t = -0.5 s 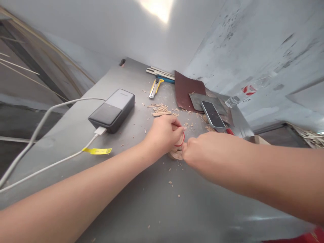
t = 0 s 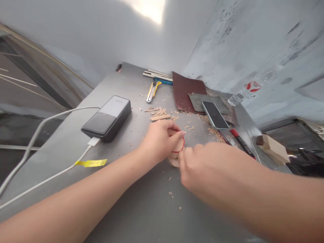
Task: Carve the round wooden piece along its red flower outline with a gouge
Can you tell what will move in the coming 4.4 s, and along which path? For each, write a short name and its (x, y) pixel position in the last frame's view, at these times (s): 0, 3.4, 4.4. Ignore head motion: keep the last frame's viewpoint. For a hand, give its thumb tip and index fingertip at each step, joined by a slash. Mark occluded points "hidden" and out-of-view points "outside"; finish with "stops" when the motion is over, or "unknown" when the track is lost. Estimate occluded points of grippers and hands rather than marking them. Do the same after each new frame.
small carving gouge: hidden (181, 158) (201, 155)
left hand: (184, 133)/(182, 136) (185, 133)/(182, 136) (182, 126)/(176, 131)
right hand: (208, 179)/(205, 184) (211, 169)/(195, 168) (196, 159)/(189, 162)

